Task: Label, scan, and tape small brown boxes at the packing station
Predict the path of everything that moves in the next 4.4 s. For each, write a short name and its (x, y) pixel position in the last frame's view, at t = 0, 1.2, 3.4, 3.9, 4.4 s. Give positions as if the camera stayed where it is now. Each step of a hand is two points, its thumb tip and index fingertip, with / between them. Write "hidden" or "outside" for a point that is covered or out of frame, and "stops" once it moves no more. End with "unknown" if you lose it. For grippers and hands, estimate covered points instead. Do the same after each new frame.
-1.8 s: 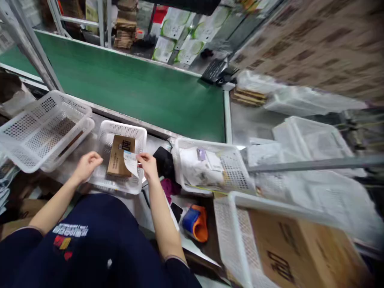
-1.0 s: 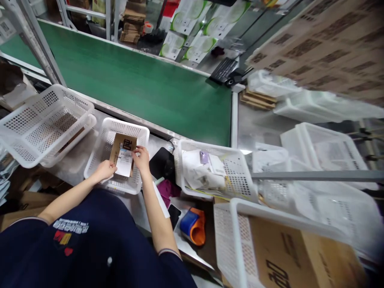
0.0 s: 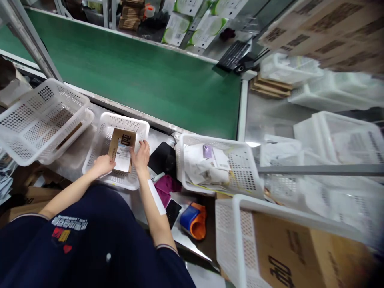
long brown cardboard box: (287, 252) (287, 252) (263, 240) (250, 229) (266, 243)
left hand: (114, 164)/(111, 168) (103, 145)/(119, 151) outside/(301, 248) (250, 208)/(254, 199) (331, 228)/(312, 223)

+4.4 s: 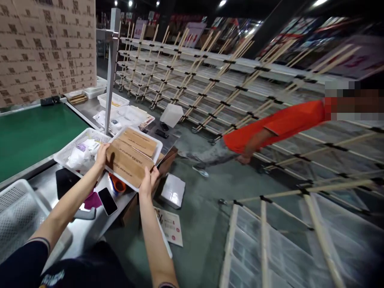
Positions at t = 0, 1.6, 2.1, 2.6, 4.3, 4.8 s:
grey handheld barcode scanner: (85, 214) (85, 214) (85, 214) (85, 214) (78, 217) (77, 205)
left hand: (108, 145)/(110, 147) (105, 142)/(103, 136) unknown
right hand: (145, 168)/(150, 166) (164, 170)/(167, 166) (85, 234)/(87, 225) outside/(6, 276) (82, 224)/(88, 213) (79, 215)/(86, 206)

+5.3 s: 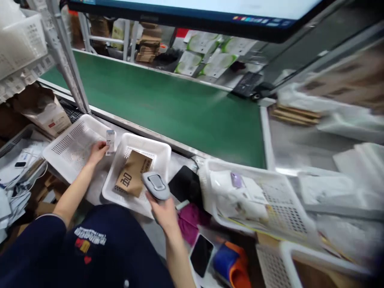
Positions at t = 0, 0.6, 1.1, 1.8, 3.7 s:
small brown cardboard box: (134, 173) (134, 173) (134, 173) (134, 173) (142, 164)
grey handheld barcode scanner: (156, 186) (169, 180) (161, 191) (163, 205) (195, 235)
small white barcode slip: (110, 142) (144, 185) (136, 173) (149, 183) hidden
left hand: (109, 146)/(108, 147) (146, 187)/(144, 182) (140, 173)/(137, 169) (151, 180)/(149, 178) (126, 148)/(135, 149)
right hand: (141, 190)/(146, 180) (148, 183)/(151, 182) (146, 191)/(148, 186) (151, 209)/(152, 208) (175, 232)/(176, 220)

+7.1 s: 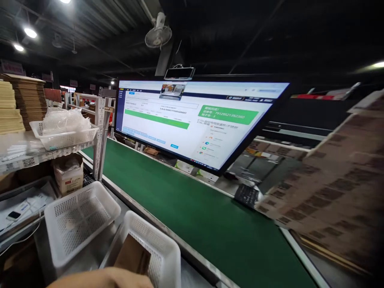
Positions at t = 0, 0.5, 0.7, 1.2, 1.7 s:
white shipping label: hidden outside outside outside (123, 263)

